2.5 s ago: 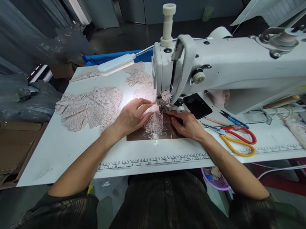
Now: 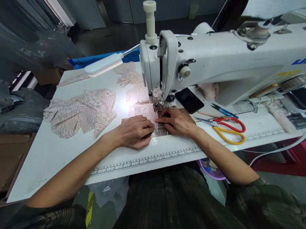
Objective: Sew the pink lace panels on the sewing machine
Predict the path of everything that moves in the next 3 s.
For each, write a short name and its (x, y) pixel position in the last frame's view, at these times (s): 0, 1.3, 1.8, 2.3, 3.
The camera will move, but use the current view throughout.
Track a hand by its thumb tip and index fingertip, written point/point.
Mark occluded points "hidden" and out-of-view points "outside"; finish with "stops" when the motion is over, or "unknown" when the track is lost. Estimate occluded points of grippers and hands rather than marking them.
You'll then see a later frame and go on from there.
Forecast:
pink lace panel: (146, 114) (141, 111) stops
left hand: (151, 136)/(155, 133) (154, 130)/(154, 122) (155, 128)/(155, 118) (155, 127)/(155, 114) (155, 126)/(154, 112)
right hand: (164, 124)/(155, 123) (163, 121)/(155, 116) (162, 122)/(155, 117) (163, 119)/(155, 115) (168, 103)/(167, 113)

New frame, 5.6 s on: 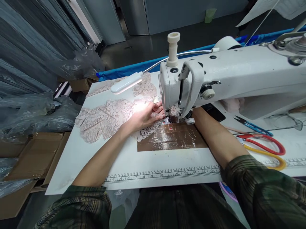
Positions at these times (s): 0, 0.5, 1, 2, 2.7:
pink lace panel: (149, 124) (149, 127) (148, 130) (151, 133) (152, 133)

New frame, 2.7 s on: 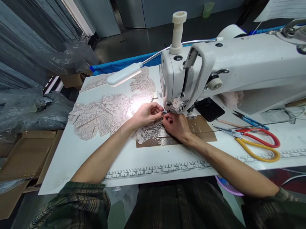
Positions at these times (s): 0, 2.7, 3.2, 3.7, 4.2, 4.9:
pink lace panel: (151, 129) (103, 116) (110, 116) (100, 117) stops
pink lace panel: hidden hidden hidden (167, 179) (148, 188) (175, 137)
left hand: (165, 116)/(163, 114) (117, 120)/(113, 114) (88, 113)/(91, 113) (125, 125)/(123, 129) (136, 180)/(143, 168) (137, 124)/(144, 127)

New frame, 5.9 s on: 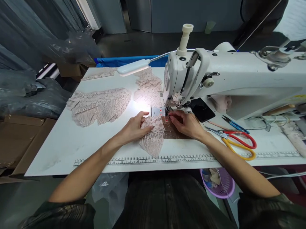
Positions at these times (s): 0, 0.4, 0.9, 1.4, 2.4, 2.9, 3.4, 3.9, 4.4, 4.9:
pink lace panel: (153, 134) (152, 131) (152, 131) (150, 131) (151, 132) (151, 132) (151, 132) (154, 132) (157, 127) (157, 127)
left hand: (155, 127)/(149, 115) (154, 126)/(149, 115) (156, 127)/(149, 115) (153, 127)/(148, 115) (153, 128)/(148, 116) (150, 123)/(146, 115) (148, 121)/(146, 112) (159, 130)/(161, 123) (165, 124)/(165, 117) (163, 124)/(166, 116)
right hand: (170, 119)/(167, 117) (168, 127)/(161, 122) (167, 128)/(161, 123) (165, 124)/(159, 119) (170, 134)/(160, 131) (170, 133)/(160, 131) (170, 133)/(160, 131) (170, 133)/(160, 131) (172, 129)/(164, 125) (172, 128)/(164, 125)

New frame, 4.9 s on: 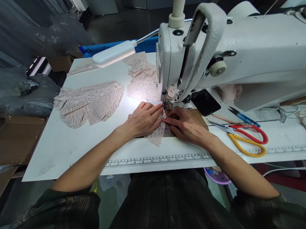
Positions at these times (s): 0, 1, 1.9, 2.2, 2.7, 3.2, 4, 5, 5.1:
pink lace panel: (154, 124) (154, 124) (154, 117) (153, 113) (153, 115) (152, 115) (154, 114) (152, 114) (152, 111)
left hand: (161, 121)/(163, 112) (162, 124)/(164, 119) (162, 114)/(162, 106) (153, 104)/(152, 100) (158, 129)/(156, 130) (162, 129)/(161, 125) (162, 127)/(162, 128) stops
right hand: (170, 125)/(162, 122) (171, 126)/(163, 121) (171, 121)/(163, 115) (171, 120)/(164, 113) (177, 115)/(171, 112) (167, 128)/(165, 126) (172, 133)/(161, 132) (173, 124)/(163, 121) (173, 123)/(163, 121)

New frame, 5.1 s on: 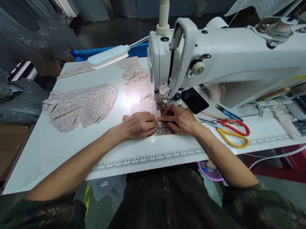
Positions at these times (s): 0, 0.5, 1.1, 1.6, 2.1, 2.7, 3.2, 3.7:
pink lace panel: (146, 112) (144, 110) (144, 109) (144, 109) (143, 109) (143, 106) stops
left hand: (158, 127)/(156, 129) (157, 122)/(157, 123) (157, 120)/(158, 121) (157, 121)/(157, 123) (158, 126)/(158, 124) (157, 124)/(157, 119) (157, 123)/(157, 117) (157, 122)/(157, 114)
right hand: (167, 123)/(157, 121) (165, 120)/(158, 114) (170, 115)/(162, 110) (167, 120)/(158, 116) (167, 122)/(157, 118) (164, 119)/(157, 113) (165, 121)/(157, 116) (164, 118)/(158, 113)

